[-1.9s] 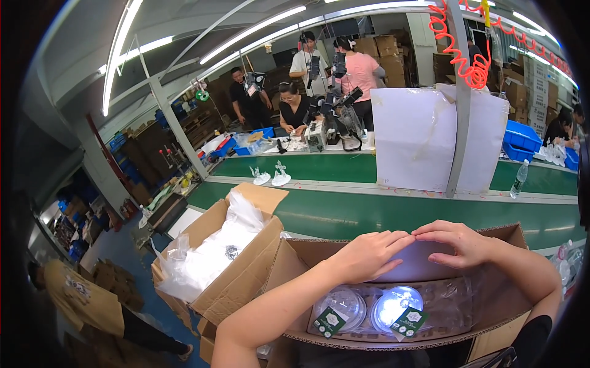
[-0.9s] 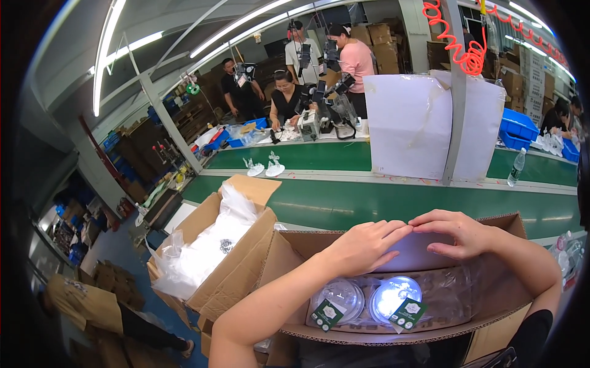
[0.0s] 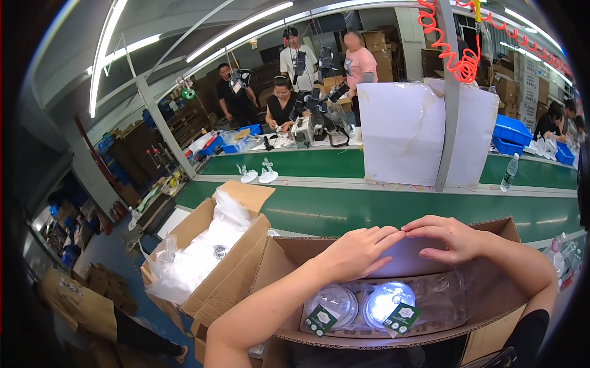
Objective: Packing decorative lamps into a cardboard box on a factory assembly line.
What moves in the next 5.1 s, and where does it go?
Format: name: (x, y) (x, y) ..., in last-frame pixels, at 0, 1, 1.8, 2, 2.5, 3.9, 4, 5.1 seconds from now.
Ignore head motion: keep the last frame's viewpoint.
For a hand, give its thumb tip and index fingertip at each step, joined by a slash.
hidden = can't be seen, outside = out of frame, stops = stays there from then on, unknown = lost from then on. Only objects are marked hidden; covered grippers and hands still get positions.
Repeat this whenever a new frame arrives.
left hand: (389, 259)/(402, 233) (389, 259)/(402, 233) (389, 259)/(401, 232) (389, 259)/(402, 232) (386, 262)/(396, 233) (369, 258)/(388, 227) (366, 257)/(385, 224) (371, 248)/(383, 218)
right hand: (423, 255)/(408, 237) (421, 256)/(405, 235) (422, 255)/(406, 234) (422, 255)/(406, 236) (419, 254)/(403, 230) (412, 251)/(400, 234) (412, 250)/(400, 232) (410, 255)/(398, 229)

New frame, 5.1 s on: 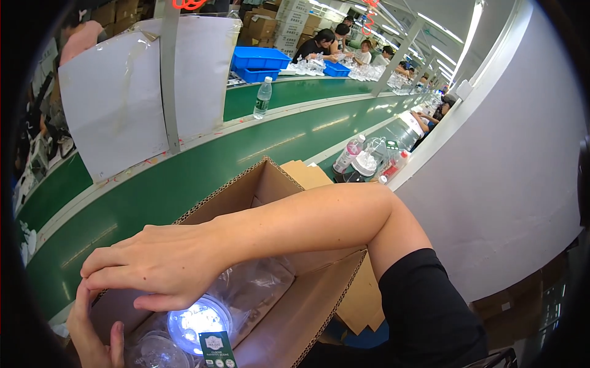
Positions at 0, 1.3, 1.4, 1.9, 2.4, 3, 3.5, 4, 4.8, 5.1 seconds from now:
left hand: (111, 319)/(90, 272) (143, 332)/(135, 301) (143, 330)/(133, 298) (143, 329)/(129, 288) (140, 326)/(129, 287) (142, 325)/(133, 288) stops
right hand: (147, 309)/(101, 296) (152, 289)/(128, 296) (152, 284)/(126, 292) (149, 275)/(129, 282) (149, 269)/(129, 277) (149, 277)/(137, 279) (148, 278)/(138, 281) (151, 272)/(139, 279) (151, 274)/(141, 276) (150, 277)/(139, 278)

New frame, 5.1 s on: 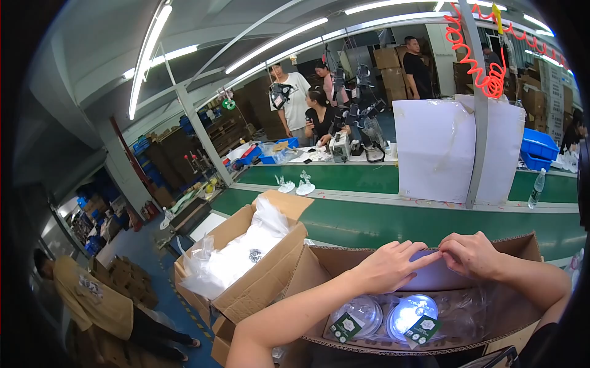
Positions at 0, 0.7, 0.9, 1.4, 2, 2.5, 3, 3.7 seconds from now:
left hand: (409, 275)/(440, 251) (410, 275)/(440, 250) (410, 275)/(440, 251) (410, 274)/(440, 253) (410, 274)/(440, 252) (411, 275)/(439, 252) (412, 273)/(438, 252) (396, 276)/(421, 252)
right hand: (446, 255)/(445, 250) (446, 254)/(445, 250) (446, 254)/(444, 250) (446, 255)/(445, 251) (445, 256)/(445, 251) (446, 256)/(446, 250) (444, 255)/(445, 249) (427, 258)/(434, 248)

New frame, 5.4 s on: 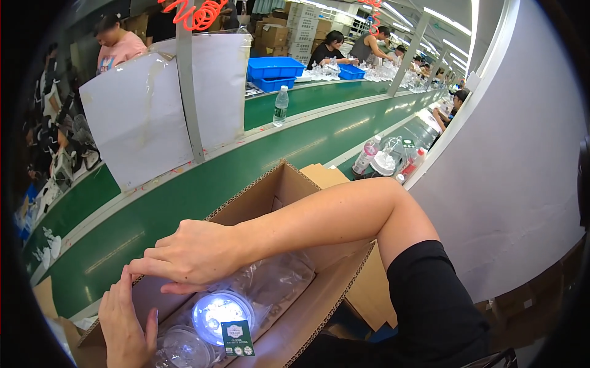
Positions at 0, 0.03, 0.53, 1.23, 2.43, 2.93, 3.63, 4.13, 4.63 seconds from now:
left hand: (148, 316)/(123, 269) (148, 316)/(122, 269) (147, 315)/(122, 267) (149, 314)/(120, 266) (153, 316)/(124, 266) (152, 315)/(124, 267) (152, 314)/(127, 266) (156, 313)/(135, 269) (156, 313)/(134, 269)
right hand: (169, 290)/(134, 267) (169, 290)/(134, 267) (169, 288)/(133, 267) (174, 288)/(129, 263) (175, 287)/(132, 259) (175, 285)/(131, 256) stops

